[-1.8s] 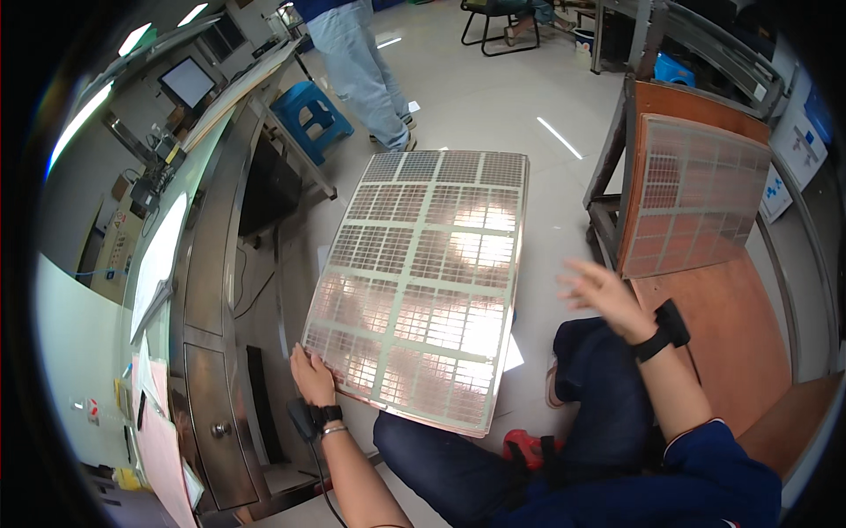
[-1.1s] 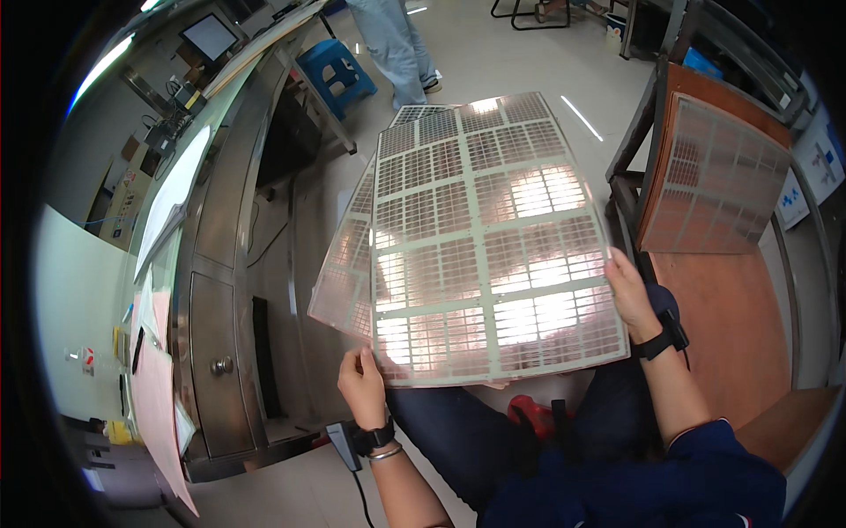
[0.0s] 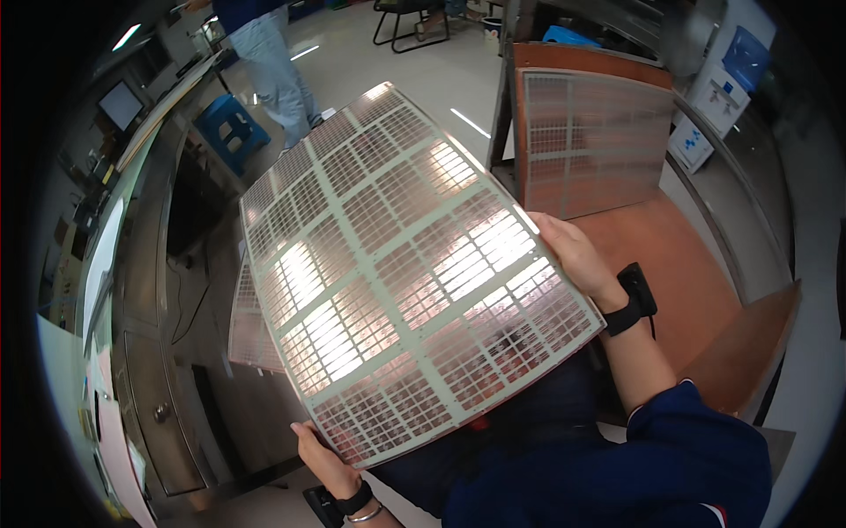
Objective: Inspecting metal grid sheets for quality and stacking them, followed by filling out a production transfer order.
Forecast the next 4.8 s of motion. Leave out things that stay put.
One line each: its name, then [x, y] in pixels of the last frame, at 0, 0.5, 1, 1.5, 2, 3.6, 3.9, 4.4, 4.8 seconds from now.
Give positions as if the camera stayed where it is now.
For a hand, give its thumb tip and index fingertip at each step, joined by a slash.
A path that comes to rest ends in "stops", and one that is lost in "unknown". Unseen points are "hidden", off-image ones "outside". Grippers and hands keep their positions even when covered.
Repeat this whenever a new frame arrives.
copper grid sheet: [386, 280] [376, 246] [391, 209] [413, 276] [398, 308] [478, 339] [406, 295] [372, 293] [357, 265]
left hand: [291, 425]/[325, 427] [293, 432]/[321, 436] [312, 437]/[324, 393] [300, 431]/[303, 416] [284, 448]/[285, 443] [193, 426]/[189, 408] [191, 396]/[186, 355] [257, 403]/[269, 363] [409, 408]/[395, 385]
right hand: [541, 218]/[511, 223] [550, 208]/[526, 215] [550, 221]/[522, 210] [634, 178]/[599, 159] [582, 210]/[559, 205] [621, 161]/[611, 150] [591, 173]/[578, 163] [569, 225]/[547, 225] [515, 265]/[492, 263]

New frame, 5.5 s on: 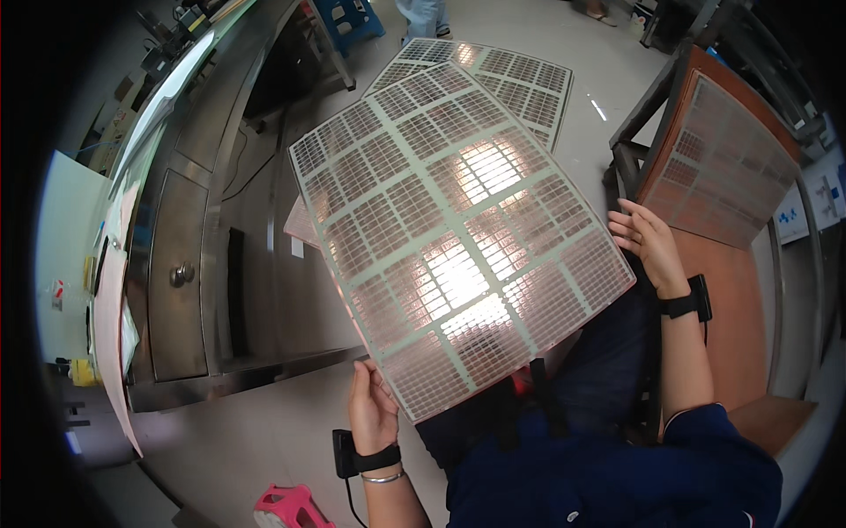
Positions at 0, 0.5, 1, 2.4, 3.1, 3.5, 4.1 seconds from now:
copper grid sheet: [447, 218] [454, 220] [465, 205] [571, 184] [572, 170] [641, 86] [761, 281]
left hand: [354, 365]/[381, 365] [356, 363]/[374, 353] [351, 373]/[370, 363] [320, 333]/[315, 312] [314, 326]/[319, 309] [357, 279]/[377, 250] [450, 283]/[459, 260]
right hand: [638, 212]/[624, 203] [631, 207]/[592, 213] [643, 235]/[616, 234] [697, 276]/[685, 239] [691, 285]/[681, 237] [667, 294]/[661, 248] [798, 350]/[803, 336]

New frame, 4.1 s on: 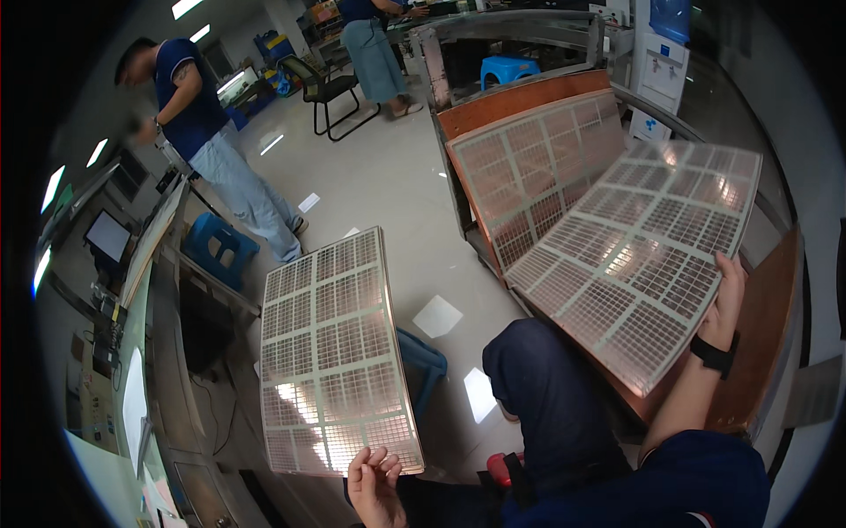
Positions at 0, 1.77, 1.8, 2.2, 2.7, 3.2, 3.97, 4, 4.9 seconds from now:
copper grid sheet: [637, 240] [539, 172] stops
copper grid sheet: [324, 354] [290, 411] [289, 417] [289, 443] [313, 458] [408, 401] [417, 395] [423, 394] [337, 401]
left hand: [366, 469]/[367, 450] [328, 522]/[323, 514] outside/[329, 521] [382, 521]/[374, 504] outside/[385, 522] outside/[367, 524] [336, 516]/[338, 513] [330, 514]/[331, 513] [297, 489]/[292, 468]
right hand: [718, 253]/[715, 232] [453, 400]/[445, 402] [453, 413]/[444, 412] [444, 465]/[429, 456] [494, 281]/[462, 284] [547, 255]/[520, 254] [535, 266]/[513, 258] [533, 266]/[511, 260] [491, 236]/[471, 238]

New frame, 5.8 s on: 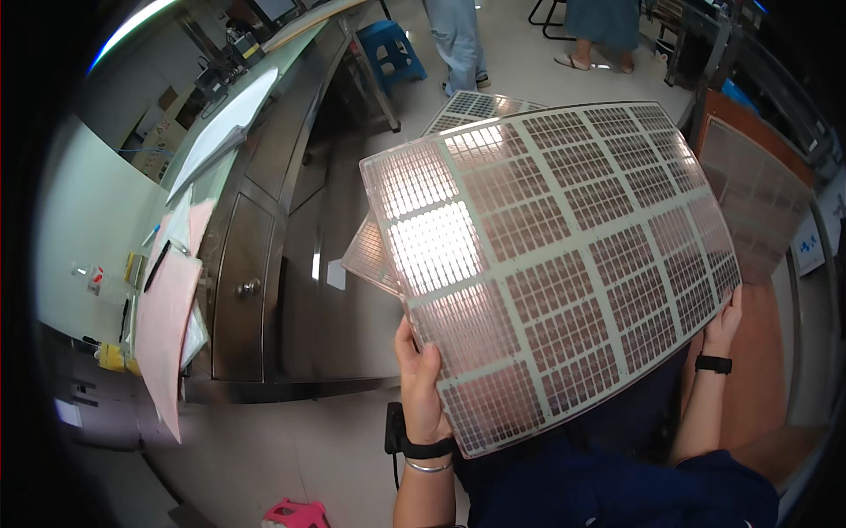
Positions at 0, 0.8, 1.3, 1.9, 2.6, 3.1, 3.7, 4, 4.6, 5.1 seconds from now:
copper grid sheet: [555, 251] [570, 262] [580, 225] [621, 177] [762, 299] [735, 288] [737, 200] stops
copper grid sheet: [469, 111] [469, 111] [469, 111] [469, 111] [469, 111] [469, 111] [469, 111] [469, 111] [486, 198] [531, 228]
left hand: [431, 345]/[415, 311] [432, 360]/[427, 326] [384, 353]/[395, 332] [388, 332]/[407, 315] [528, 302]/[537, 283] [463, 300]/[470, 287] [445, 316]/[449, 299] [455, 340]/[464, 332] [433, 301]/[419, 273] [409, 323]/[409, 314]
right hand: [738, 286]/[727, 269] [728, 279]/[716, 265] [726, 270]/[716, 251] [716, 289]/[706, 254] [800, 352]/[804, 340] [789, 286]/[787, 279] [677, 194]/[708, 176] [648, 187]/[664, 161] [598, 226]/[596, 214] [626, 232]/[612, 231]

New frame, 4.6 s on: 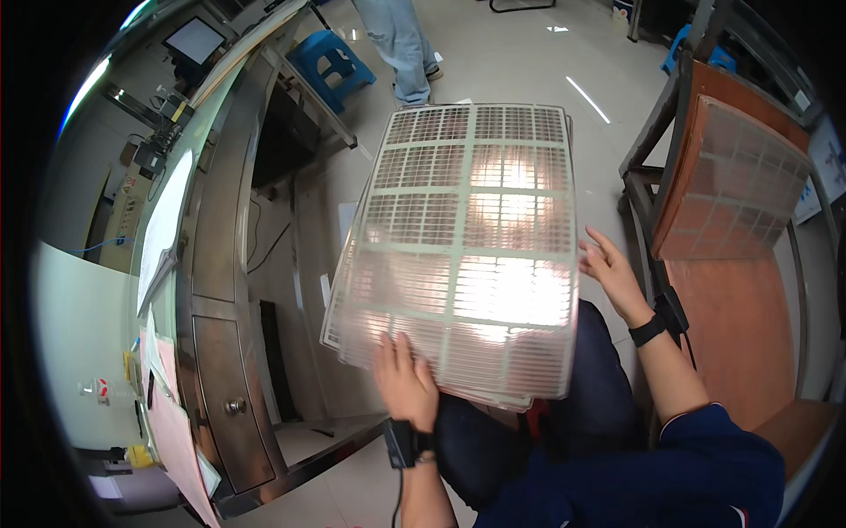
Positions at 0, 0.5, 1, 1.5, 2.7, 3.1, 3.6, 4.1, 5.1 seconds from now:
copper grid sheet: [457, 244] [513, 262] [506, 266] [490, 213] [540, 275] [544, 300] [547, 297] [503, 277] [493, 282]
left hand: [419, 361]/[400, 336] [400, 389]/[398, 377] [384, 385]/[384, 371] [445, 391]/[442, 361] [355, 423]/[369, 410] [296, 427]/[293, 413] [300, 380]/[312, 341] [343, 392]/[359, 358] [394, 393]/[395, 362]
right hand: [589, 250]/[586, 231] [622, 255]/[605, 251] [633, 245]/[614, 229] [641, 285]/[621, 260] [733, 242]/[706, 225] [731, 239]/[720, 222] [747, 225]/[739, 201] [697, 259]/[677, 254] [693, 280]/[668, 263]

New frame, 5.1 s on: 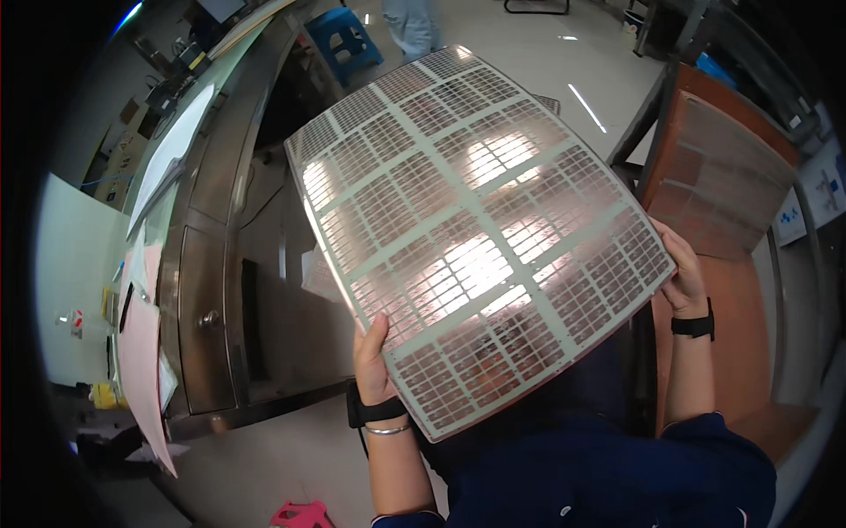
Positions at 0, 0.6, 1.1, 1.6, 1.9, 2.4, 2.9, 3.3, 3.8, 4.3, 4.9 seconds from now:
copper grid sheet: [482, 227] [465, 221] [486, 218] [529, 159] [510, 193] [517, 238] [536, 223] [529, 221] [543, 202] [539, 204] [622, 132]
left hand: [382, 315]/[384, 289] [364, 327]/[376, 309] [372, 329]/[375, 302] [358, 350]/[383, 300] [368, 336]/[355, 300] [373, 348]/[362, 316] [354, 349]/[348, 321] [349, 350]/[349, 329] [354, 338]/[357, 323] [355, 333]/[360, 321] [425, 289]/[442, 263]
right hand: [666, 233]/[643, 220] [668, 242]/[642, 228] [659, 197]/[625, 194] [664, 190]/[644, 171] [691, 205]/[676, 190] [689, 243]/[678, 233] [687, 246]/[677, 236] [684, 259]/[676, 234] [689, 265]/[679, 233] [690, 273]/[678, 238] [702, 300]/[698, 249]

